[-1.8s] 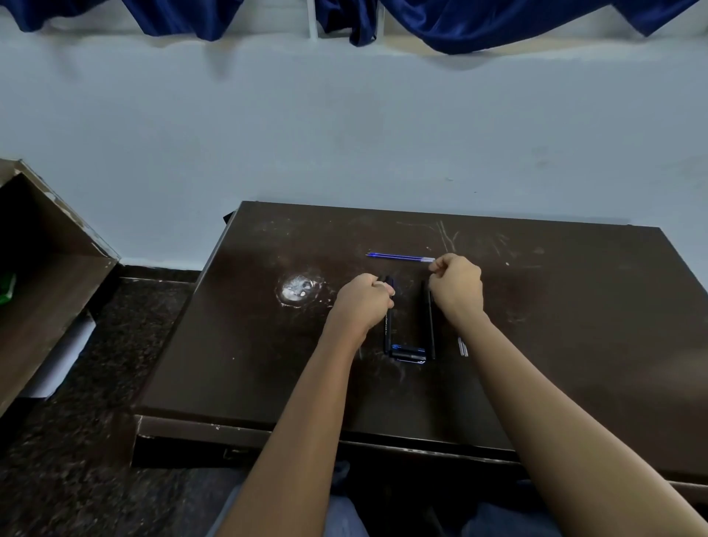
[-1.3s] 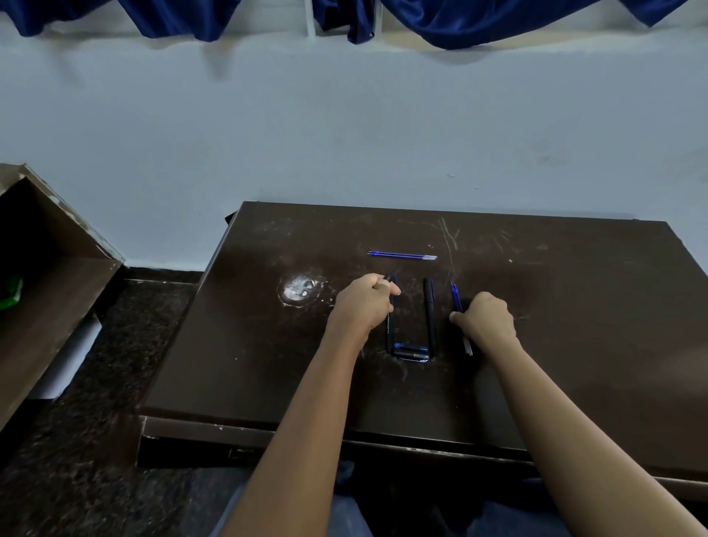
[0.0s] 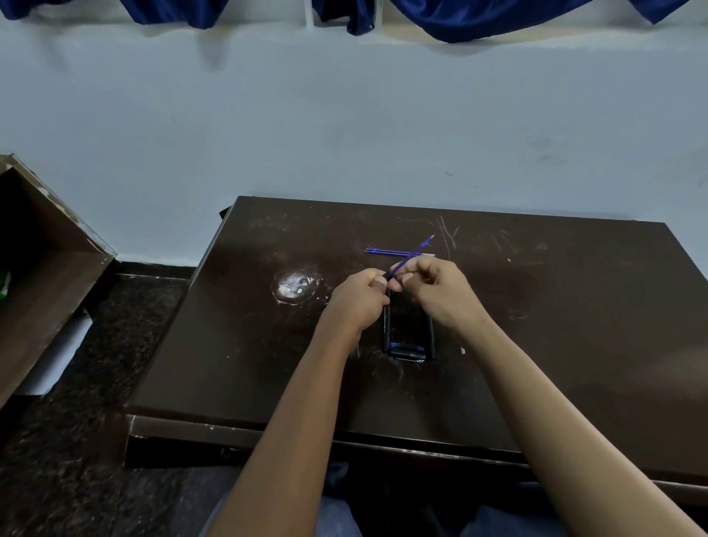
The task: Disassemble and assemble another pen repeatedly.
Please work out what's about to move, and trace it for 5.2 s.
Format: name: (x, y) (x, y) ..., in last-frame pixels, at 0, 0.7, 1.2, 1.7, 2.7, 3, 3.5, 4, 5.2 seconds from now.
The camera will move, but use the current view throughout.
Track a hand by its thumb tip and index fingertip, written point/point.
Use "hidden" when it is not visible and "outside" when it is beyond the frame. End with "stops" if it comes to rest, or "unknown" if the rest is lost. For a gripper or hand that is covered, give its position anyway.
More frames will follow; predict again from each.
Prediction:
blue ink refill: (412, 257) (400, 262) (402, 264) (402, 267) hidden hidden hidden hidden hidden
black pen grip with blue tip: (406, 347) (398, 345) (439, 251) (430, 245) (412, 259) stops
left hand: (379, 276)/(400, 289) (374, 275)/(395, 284) (374, 276)/(396, 287) (375, 279)/(396, 287) (379, 267)/(398, 299) (377, 276)/(392, 292) (392, 271)/(393, 284) (386, 258)/(397, 291) (393, 269)/(399, 289)
right hand: (407, 275)/(392, 275) (398, 348)/(398, 331) (441, 250)/(437, 246) (431, 242)/(427, 237) (415, 254)/(409, 250) (414, 257)/(409, 251) (411, 255)/(406, 251) (411, 254)/(406, 253) (403, 253)/(403, 262)

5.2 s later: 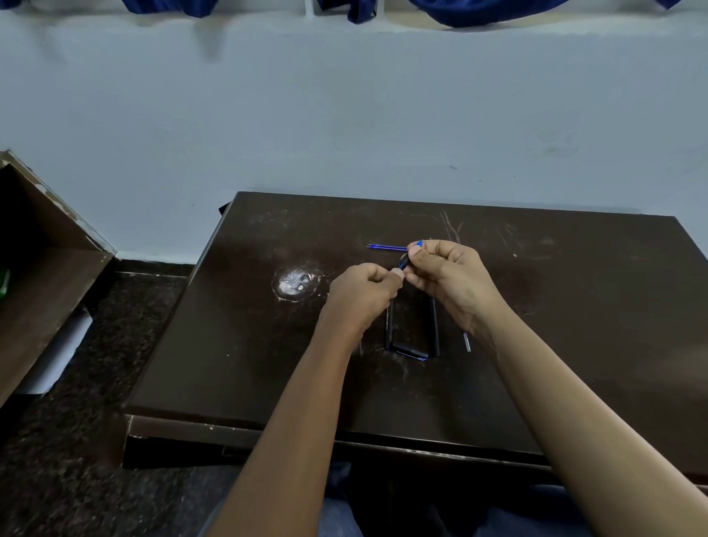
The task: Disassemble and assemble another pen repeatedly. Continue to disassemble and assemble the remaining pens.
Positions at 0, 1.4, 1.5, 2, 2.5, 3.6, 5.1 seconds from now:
black pen barrel: (395, 273) (395, 273) (396, 276) (398, 273) (398, 270) (385, 287) (403, 293)
black pen grip with blue tip: (412, 254) (409, 254) (410, 254) (413, 250) (415, 252) (402, 277) hidden
black pen cap with blue clip: (410, 352) (410, 352) (410, 352) (410, 352) (410, 352) (440, 266) (415, 266)
left hand: (397, 263)/(403, 285) (400, 264)/(404, 283) (390, 259)/(408, 287) (397, 262)/(418, 283) (391, 265)/(407, 285) (383, 282)/(382, 290) (398, 314)/(411, 299)
right hand: (407, 247)/(407, 256) (404, 249)/(403, 258) (405, 251)/(404, 258) (404, 256)/(390, 248) (397, 256)/(400, 266) (439, 278)/(434, 264) (392, 289)/(416, 281)

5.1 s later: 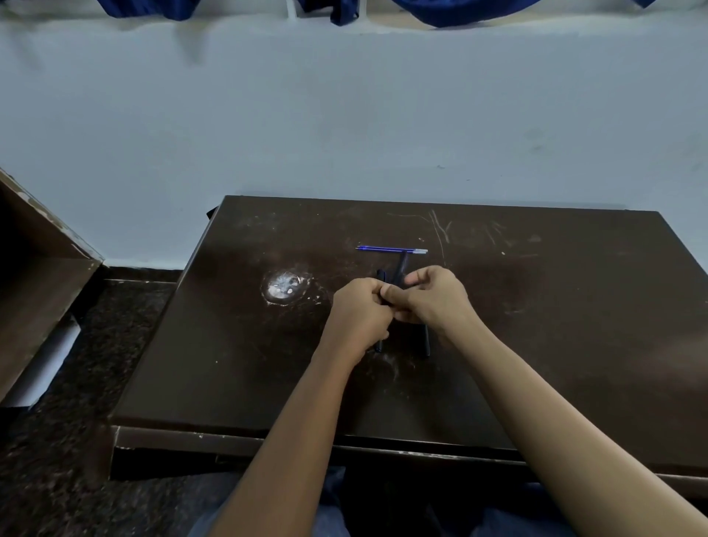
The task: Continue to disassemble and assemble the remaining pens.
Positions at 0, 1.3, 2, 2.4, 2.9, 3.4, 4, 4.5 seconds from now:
black pen barrel: (391, 295) (399, 315) (403, 315) (404, 324) (405, 336) stops
black pen cap with blue clip: (402, 267) (403, 289) (407, 285) (406, 284) (406, 284) hidden hidden hidden
black pen barrel: (379, 345) (379, 345) (379, 345) (379, 345) (372, 319) (337, 280) (369, 284) (368, 289)
black pen cap with blue clip: (381, 276) (381, 276) (381, 276) (381, 276) (375, 293) (343, 246) (392, 271) (398, 267)
left hand: (387, 316)/(399, 300) (374, 301)/(375, 283) (373, 298)/(375, 282) (367, 296)/(371, 281) (353, 291)/(361, 281) (345, 268)/(353, 274) (377, 279)/(383, 301) (386, 274)/(385, 303)
right hand: (381, 290)/(404, 282) (404, 336)/(406, 310) (411, 329)/(407, 307) (388, 322)/(383, 301) (375, 346)/(375, 341) (357, 320)/(356, 304) (387, 267)/(389, 276) (397, 265)/(393, 260)

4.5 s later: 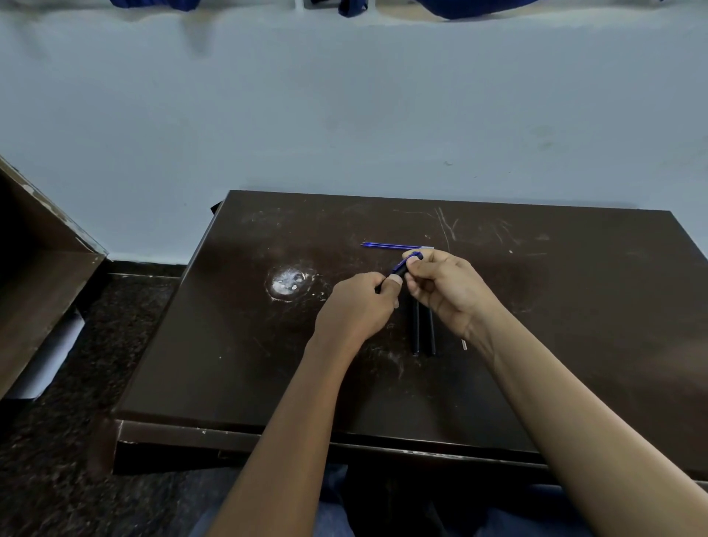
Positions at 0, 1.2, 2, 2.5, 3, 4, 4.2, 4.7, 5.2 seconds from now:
black pen barrel: (382, 286) (369, 281) (388, 272) (387, 274) (388, 278) (388, 279) (382, 286) (366, 279) hidden
black pen cap with blue clip: (406, 264) (398, 322) stops
black pen grip with blue tip: hidden (383, 263) (404, 258) (397, 258) (402, 261) (405, 261) (441, 240) (445, 239) (409, 245)
blue ink refill: hidden hidden hidden hidden hidden hidden (407, 265) (405, 273) (382, 275)
left hand: (393, 271)/(391, 300) (375, 277)/(378, 290) (386, 272)/(399, 298) (380, 277)/(392, 296) (387, 274)/(396, 293) (382, 286)/(397, 298) (376, 296)/(394, 304) (354, 287)/(372, 289) (366, 274)/(373, 281)
right hand: (404, 262)/(400, 257) (400, 273)/(394, 286) (392, 256)/(387, 265) (393, 268)/(393, 265) (399, 268)/(390, 258) (394, 266)/(389, 255) (428, 247)/(430, 231) (437, 248)/(439, 230) (401, 253)/(398, 237)

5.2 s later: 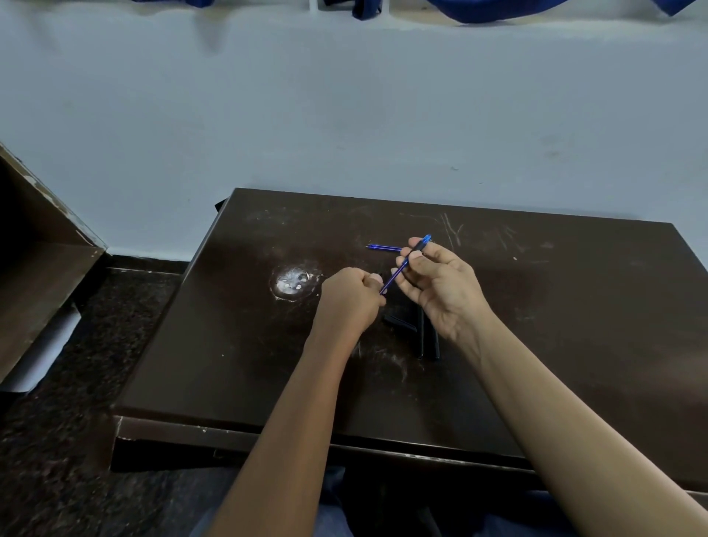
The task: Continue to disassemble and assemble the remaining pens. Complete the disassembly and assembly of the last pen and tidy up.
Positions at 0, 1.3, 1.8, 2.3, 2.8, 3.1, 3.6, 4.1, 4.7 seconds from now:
black pen barrel: hidden (366, 279) (374, 279) (373, 280) (375, 278) (375, 278) (376, 277) (381, 283) (386, 275)
black pen grip with blue tip: (418, 248) hidden (399, 314) stops
blue ink refill: (394, 277) (383, 255) (397, 216) (385, 232) (378, 238) (378, 240) (393, 239) stops
blue ink refill: (451, 317) (451, 317) (451, 317) (451, 317) (451, 317) (451, 317) (451, 317) (466, 314) (455, 218)
left hand: (373, 276)/(380, 283) (368, 284)/(368, 293) (367, 282)/(372, 284) (367, 278)/(374, 284) (371, 281)/(378, 289) (370, 280)/(376, 287) (365, 277)/(378, 282) (374, 288)/(379, 290) (373, 277)/(393, 285)
right hand: (409, 256)/(406, 240) (373, 279)/(364, 274) (426, 235)/(414, 229) (425, 232)/(409, 235) (413, 238)/(401, 240) (413, 240)/(401, 241) (429, 229)/(418, 224) (461, 326)/(471, 318) (439, 237)/(431, 233)

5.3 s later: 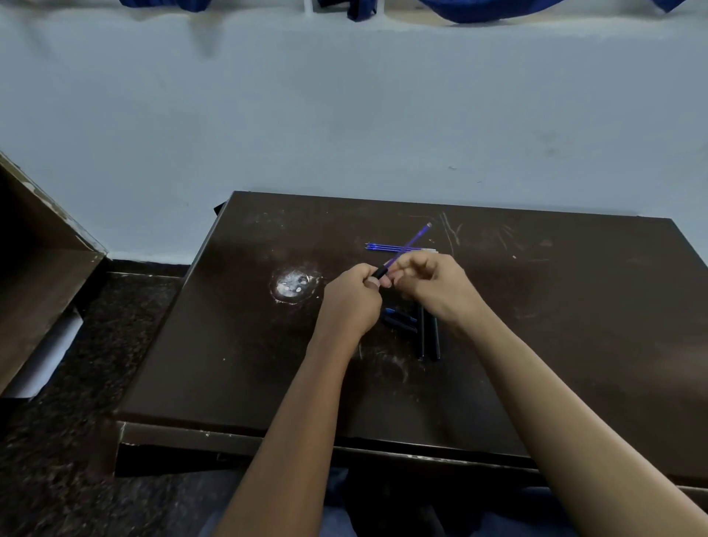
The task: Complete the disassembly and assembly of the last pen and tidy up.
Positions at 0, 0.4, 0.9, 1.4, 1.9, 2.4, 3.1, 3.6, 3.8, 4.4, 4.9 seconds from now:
black pen barrel: (378, 273) (378, 268) (376, 271) (378, 271) (387, 268) (389, 269) (388, 270) (390, 267) stops
black pen grip with blue tip: (399, 316) (392, 311) (422, 252) (441, 224) (411, 242) stops
blue ink refill: (407, 246) (396, 245) (393, 248) (397, 249) hidden hidden hidden hidden hidden hidden hidden
left hand: (370, 275)/(390, 279) (367, 271)/(385, 276) (365, 272)/(385, 275) (366, 274)/(386, 276) (376, 261)/(394, 282) (381, 249)/(388, 275) (380, 251)/(392, 275) (385, 261)/(399, 281) (382, 255)/(397, 277) (390, 264)/(396, 275) (385, 265)/(405, 275)
right hand: (396, 277)/(385, 273) (397, 320)/(397, 299) (415, 260)/(414, 257) (430, 230)/(431, 218) (404, 247)/(401, 242) (398, 252)/(398, 252) (392, 250)/(399, 255) (393, 251)/(398, 256) (393, 250)/(399, 256) (393, 249)/(399, 257) (404, 241)/(397, 241)

